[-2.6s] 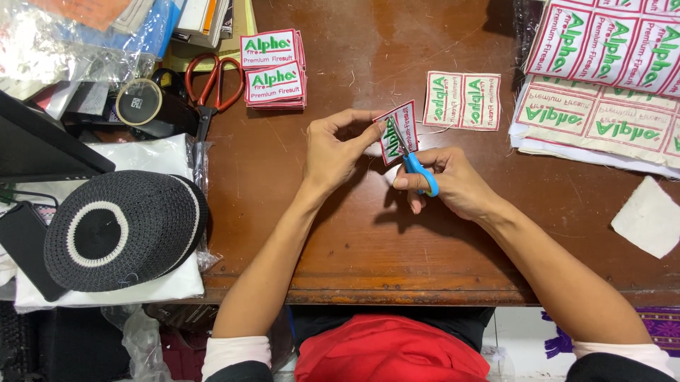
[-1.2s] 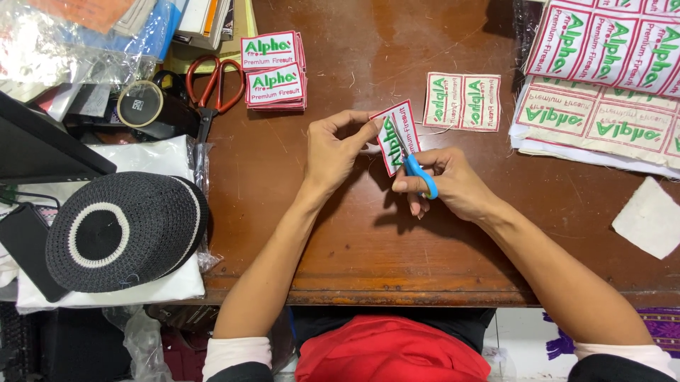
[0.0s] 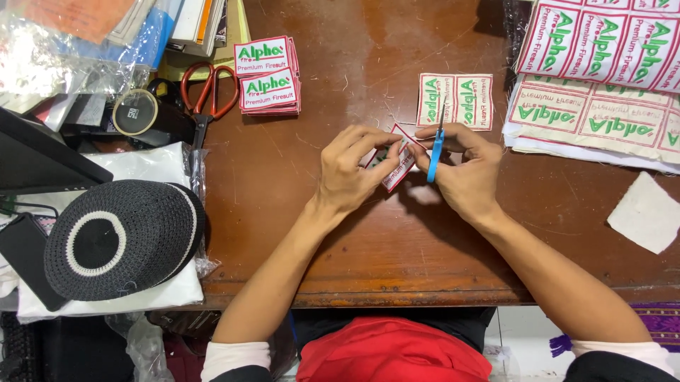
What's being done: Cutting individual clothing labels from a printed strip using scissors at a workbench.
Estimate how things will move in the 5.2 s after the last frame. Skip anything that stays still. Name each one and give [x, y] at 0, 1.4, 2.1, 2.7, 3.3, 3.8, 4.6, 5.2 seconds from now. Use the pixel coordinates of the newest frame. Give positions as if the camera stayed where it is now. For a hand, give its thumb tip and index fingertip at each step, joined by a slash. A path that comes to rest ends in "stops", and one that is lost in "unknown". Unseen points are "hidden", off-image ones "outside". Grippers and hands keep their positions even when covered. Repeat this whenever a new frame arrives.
white Alpha clothing label with red border: [395, 157] [381, 151] [379, 146] [406, 131] [388, 134] [378, 140] stops
blue-handled scissors: [437, 146] [412, 166] [416, 162] [462, 109] [450, 118] [455, 132] [412, 171] [414, 169]
left hand: [398, 146]/[399, 139] [375, 137]/[375, 129] [371, 133]/[371, 125] [364, 132]/[364, 137] [380, 141]/[380, 115] [373, 143]/[375, 117] [379, 143]/[377, 132] [377, 141]/[376, 131]
right hand: [408, 144]/[418, 130] [396, 191]/[397, 189] [395, 190]/[404, 182] [423, 126]/[443, 115] [409, 133]/[425, 128] [423, 153]/[437, 129] [407, 196]/[402, 200] [407, 193]/[403, 197]

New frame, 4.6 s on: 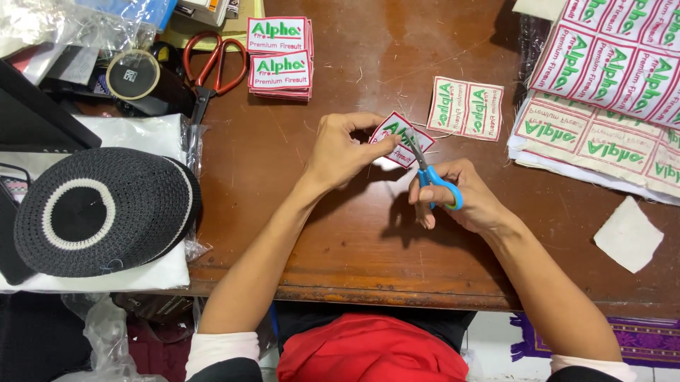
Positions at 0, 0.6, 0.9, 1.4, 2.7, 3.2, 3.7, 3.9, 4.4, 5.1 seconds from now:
left hand: [400, 141]/[398, 130] [397, 139]/[398, 129] [400, 138]/[400, 127] [403, 135]/[401, 121] [404, 138]/[402, 128] [405, 141]/[403, 132] [406, 135]/[402, 127] [408, 136]/[404, 128] [402, 142]/[401, 132] [404, 134]/[402, 108]
right hand: [420, 197]/[413, 201] [420, 195]/[414, 198] [419, 192]/[411, 194] [413, 198]/[408, 195] [412, 194]/[407, 196] [408, 196]/[403, 191] [408, 194]/[401, 193] [407, 192]/[400, 190] [406, 198]/[405, 187] [406, 202]/[407, 199]

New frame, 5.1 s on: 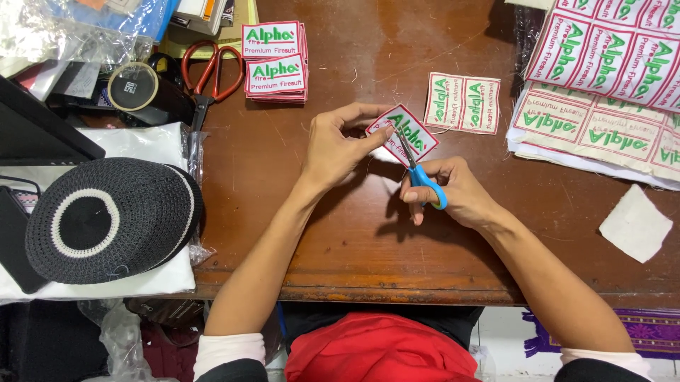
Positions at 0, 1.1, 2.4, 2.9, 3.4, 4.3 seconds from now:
white Alpha clothing label with red border: [402, 136] [404, 138] [402, 137] [396, 132] [396, 142] [417, 163]
blue-handled scissors: [418, 173] [419, 169] [427, 163] [417, 169] [421, 168] [464, 133]
left hand: [395, 130]/[392, 105] [394, 133]/[396, 116] [383, 134]/[388, 122] [388, 126]/[388, 108] [391, 131]/[392, 105] [412, 146]/[407, 120]
right hand: [401, 199]/[403, 195] [402, 191]/[405, 192] [400, 194]/[403, 177] [398, 192]/[401, 189] [404, 190]/[407, 190] [427, 146]/[439, 131]

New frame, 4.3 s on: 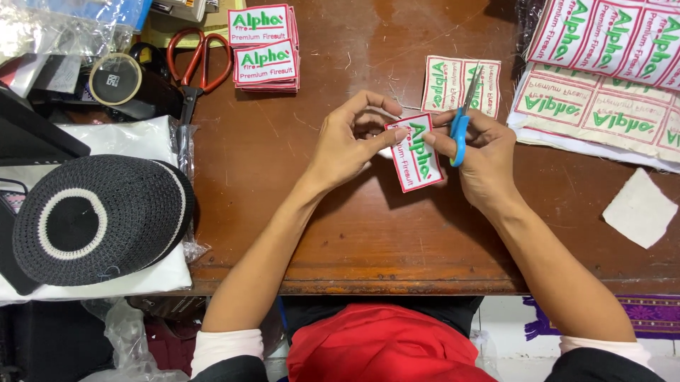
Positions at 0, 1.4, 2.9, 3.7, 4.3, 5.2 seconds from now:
white Alpha clothing label with red border: [414, 153] [418, 134] [411, 122] [414, 141] [415, 115] [420, 118]
blue-handled scissors: [462, 120] [482, 116] [484, 120] [457, 125] [424, 157] [428, 156]
left hand: [408, 135]/[403, 107] [395, 117]/[396, 115] [389, 111]/[390, 114] [406, 137]/[407, 104] [399, 115]/[394, 96] [402, 118]/[395, 98]
right hand: [424, 135]/[437, 118] [434, 123]/[454, 112] [437, 128]/[464, 119] [426, 134]/[442, 121] [404, 185]/[411, 180] [412, 179]/[417, 185]

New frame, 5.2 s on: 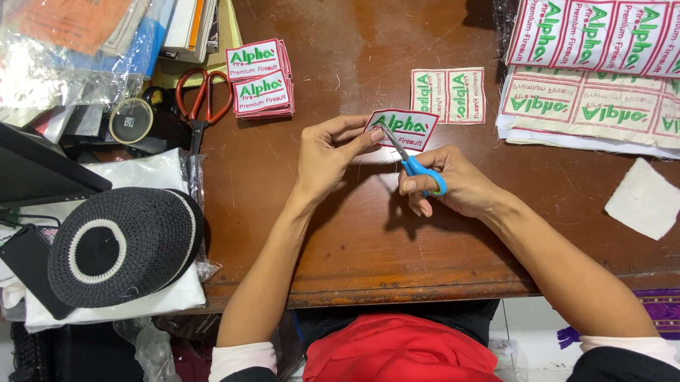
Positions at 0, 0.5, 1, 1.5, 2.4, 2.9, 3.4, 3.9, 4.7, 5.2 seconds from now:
white Alpha clothing label with red border: [401, 131] [399, 132] [394, 137] [387, 134] [403, 162] [405, 163] [407, 158] [412, 157] stops
blue-handled scissors: [412, 164] [411, 164] [409, 169] [411, 168] [441, 131] [441, 132] [447, 125] [450, 129] [444, 136] [443, 138]
left hand: [384, 132]/[377, 114] [379, 131]/[374, 113] [368, 137]/[374, 121] [373, 134]/[368, 113] [391, 154]/[391, 121] [390, 147]/[393, 132] [380, 135]/[385, 122] [405, 149]/[404, 132] [398, 147]/[399, 144] [400, 151]/[398, 148]
right hand: [399, 188]/[405, 193] [396, 192]/[406, 193] [399, 197]/[406, 196] [396, 197]/[403, 193] [408, 149]/[421, 131] [411, 147]/[422, 133] [409, 147]/[424, 133] [416, 142]/[430, 130] [414, 145]/[424, 132] [413, 144]/[422, 130]

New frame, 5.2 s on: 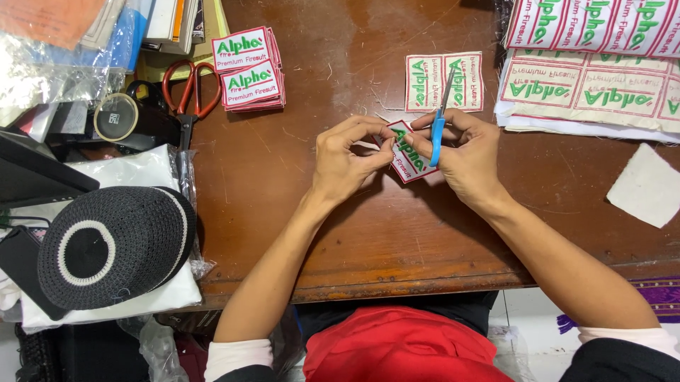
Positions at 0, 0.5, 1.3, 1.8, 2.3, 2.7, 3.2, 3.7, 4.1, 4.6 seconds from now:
white Alpha clothing label with red border: [407, 152] [385, 133] [384, 133] [398, 140] [403, 131] [387, 131] [380, 155] [382, 146] [381, 148] [372, 140]
blue-handled scissors: [438, 127] [410, 166] [410, 156] [441, 121] [454, 108] [421, 150] [440, 123] [421, 144] [425, 141] [420, 159]
left hand: [394, 142]/[391, 139] [370, 123]/[368, 117] [371, 125]/[370, 119] [380, 130]/[380, 123] [385, 142]/[378, 117] [372, 124]/[366, 99] [382, 139]/[384, 107] [398, 151]/[394, 136] [389, 140]/[389, 135] [374, 126]/[374, 122]
right hand: [407, 134]/[416, 120] [399, 199]/[404, 195] [397, 185]/[404, 183] [404, 139]/[420, 119] [416, 124]/[434, 110] [394, 188]/[403, 174] [404, 137]/[418, 120] [395, 149]/[410, 134] [401, 143]/[412, 130] [402, 191]/[410, 186]

